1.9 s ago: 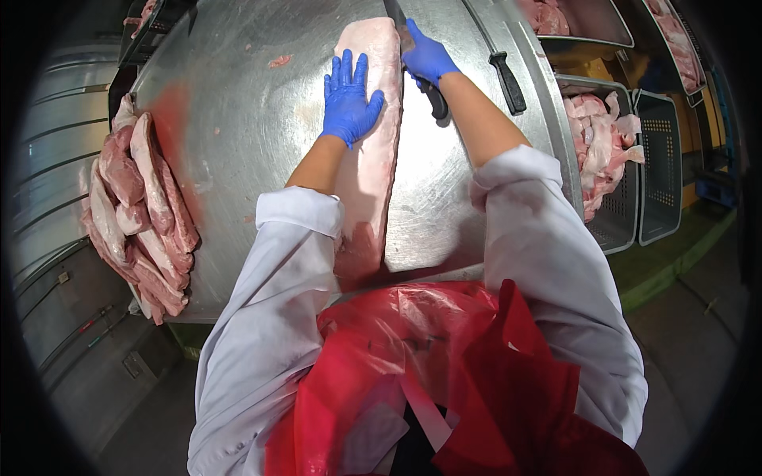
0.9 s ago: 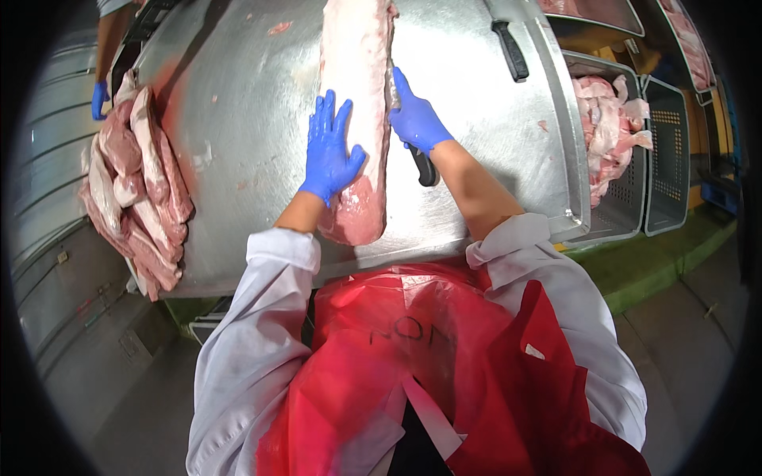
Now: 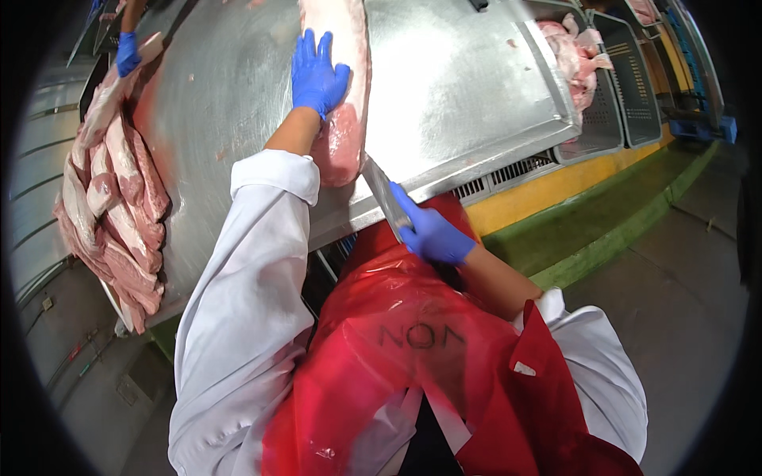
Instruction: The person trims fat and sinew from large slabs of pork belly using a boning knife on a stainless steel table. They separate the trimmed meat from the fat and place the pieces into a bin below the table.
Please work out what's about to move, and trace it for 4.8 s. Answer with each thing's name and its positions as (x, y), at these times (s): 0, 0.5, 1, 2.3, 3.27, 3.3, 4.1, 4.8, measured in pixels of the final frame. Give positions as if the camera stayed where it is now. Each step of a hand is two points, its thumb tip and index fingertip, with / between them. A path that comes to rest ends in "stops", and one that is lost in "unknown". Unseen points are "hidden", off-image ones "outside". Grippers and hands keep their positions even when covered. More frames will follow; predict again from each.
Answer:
black-handled knife: (399, 217) (547, 193) (544, 97) (370, 176) (358, 171) (354, 175) (434, 262) (362, 225)
long slab of pork: (339, 77) (335, 49) (313, 78) (313, 99) (313, 99) (313, 99) (313, 99) (323, 88)
long pork trimming strip: hidden hidden (352, 12) (115, 313) (220, 472) (220, 464) hidden hidden
left hand: (345, 64)/(325, 32) (319, 56)/(320, 46) (345, 52)/(331, 42) (112, 311)/(94, 270) outside/(193, 465) (198, 460)/(195, 450) (263, 253)/(250, 248) (310, 194)/(307, 200)
right hand: (406, 228)/(400, 179) (549, 228)/(555, 178) (554, 129)/(549, 84) (392, 158)/(351, 170) (378, 177)/(337, 153) (374, 182)/(334, 156) (460, 276)/(430, 235) (373, 240)/(355, 201)

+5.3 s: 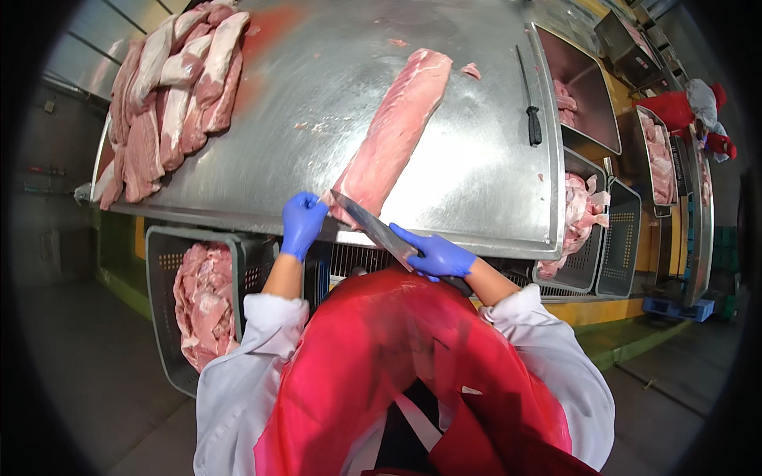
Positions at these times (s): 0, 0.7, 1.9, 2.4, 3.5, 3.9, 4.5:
black-handled knife: (387, 238) (365, 233) (550, 193) (448, 86) (429, 85) (458, 146) (491, 135)
long slab of pork: (395, 137) (382, 137) (382, 137) (382, 137) (395, 140) (398, 152) (403, 148)
left hand: (326, 199)/(320, 208) (305, 193)/(304, 196) (464, 114)/(459, 116) (336, 193)/(327, 201) (384, 177)/(383, 142) (383, 179)/(381, 148) (425, 88)/(412, 88)
right hand: (408, 256)/(393, 222) (381, 231)/(343, 216) (544, 219)/(557, 194) (448, 93)/(453, 69) (430, 94)/(428, 71) (465, 148)/(457, 120) (488, 146)/(501, 125)

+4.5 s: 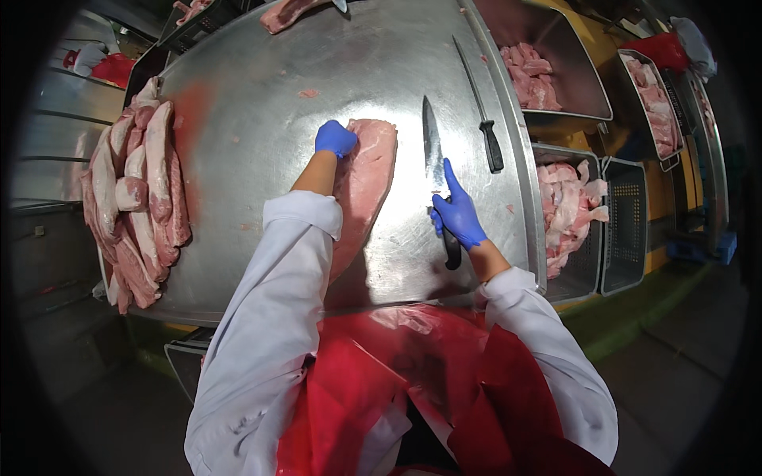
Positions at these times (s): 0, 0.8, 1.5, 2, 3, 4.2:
black-handled knife: (437, 181) (365, 153) (369, 175) (419, 223) (378, 236) (413, 234)
long slab of pork: (363, 190) (351, 206) (346, 214) (344, 226) (327, 229) (321, 232)
thin sinew strip: hidden hidden (336, 135) (292, 173) (301, 201) hidden
left hand: (355, 135)/(343, 137) (345, 131)/(338, 139) (330, 120)/(327, 128) (263, 146)/(265, 154) (292, 184)/(290, 177) (262, 350)/(238, 343)
right hand: (435, 198)/(448, 161) (382, 162)/(355, 139) (389, 182)/(354, 165) (436, 230)/(398, 208) (373, 241)/(348, 216) (423, 255)/(414, 216)

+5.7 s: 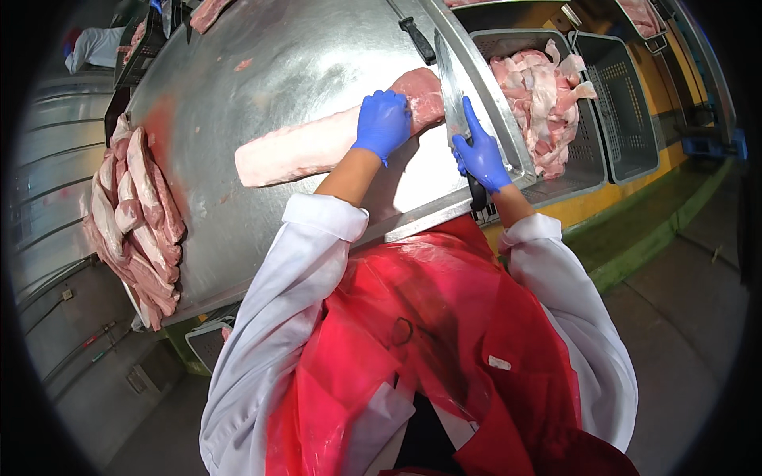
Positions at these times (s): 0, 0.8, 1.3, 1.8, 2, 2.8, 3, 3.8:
black-handled knife: (456, 119) (429, 157) (439, 209) (407, 100) (403, 138) (401, 145) (369, 121) (363, 151)
long slab of pork: (339, 137) (347, 142) (339, 133) (323, 137) (321, 139) (333, 132) (333, 126) (322, 131)
wide pork fat strip: hidden hidden hidden hidden hidden (340, 87) (338, 85) (308, 101)
left hand: (406, 114)/(402, 110) (323, 142)/(306, 137) (323, 121)/(309, 114) (376, 92)/(365, 99) (371, 88)/(364, 100) (333, 69)/(333, 74) (329, 63)/(329, 67) (279, 59)/(284, 57)
right hand: (457, 139)/(466, 101) (431, 168)/(433, 128) (449, 241)/(458, 201) (403, 112)/(415, 79) (406, 147)/(401, 110) (398, 149)/(386, 117) (373, 130)/(362, 98) (367, 156)/(352, 124)

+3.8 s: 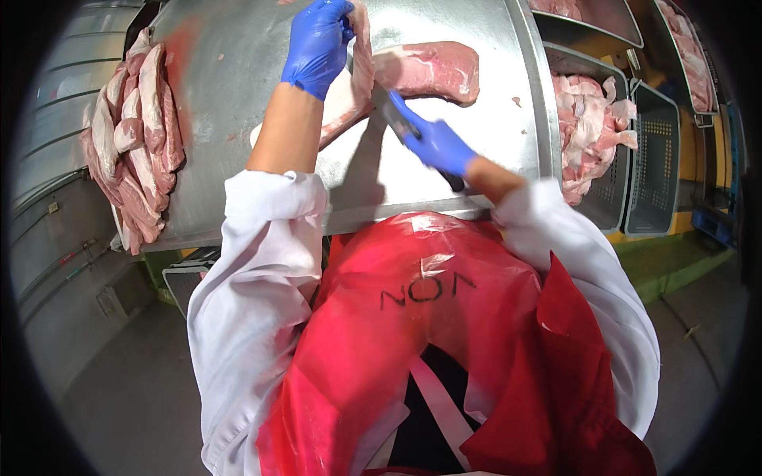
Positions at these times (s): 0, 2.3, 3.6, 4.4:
black-handled knife: (402, 125) (254, 125) (455, 37) (278, 147)
right hand: (406, 132)/(399, 92) (250, 154)/(250, 131) (451, 41)/(457, 12) (305, 145)/(274, 137)

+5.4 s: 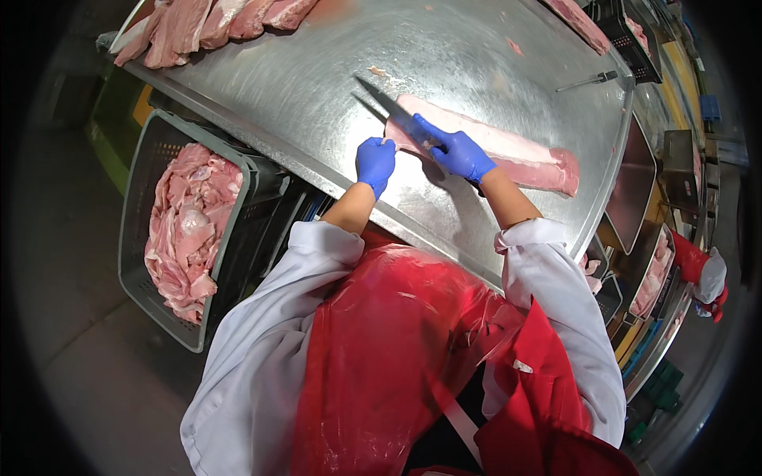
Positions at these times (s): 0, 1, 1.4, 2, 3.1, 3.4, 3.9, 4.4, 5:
black-handled knife: (417, 131) (422, 148) (434, 156) (543, 175) (531, 209) (509, 250) (539, 171) (520, 175) (516, 169)
long slab of pork: (486, 143) (481, 146) (490, 146) (490, 152) (496, 150) (491, 154) (502, 154) (501, 157) (514, 156)
thin pork fat strip: hidden (394, 144) (420, 144) (233, 150) hidden hidden hidden hidden hidden
left hand: (391, 142)/(393, 149) (396, 146)/(390, 147) (419, 145)/(414, 146) (200, 181)/(199, 180) (470, 153)/(479, 135) (470, 153)/(473, 135) (528, 143)/(522, 140) (525, 137)/(517, 133) (543, 133)/(535, 132)
right hand: (430, 148)/(417, 116) (454, 160)/(424, 143) (453, 161)/(429, 148) (561, 186)/(549, 164) (527, 217)/(542, 196) (507, 267)/(526, 239) (537, 175)/(552, 160) (519, 185)/(527, 161) (515, 176)/(525, 154)

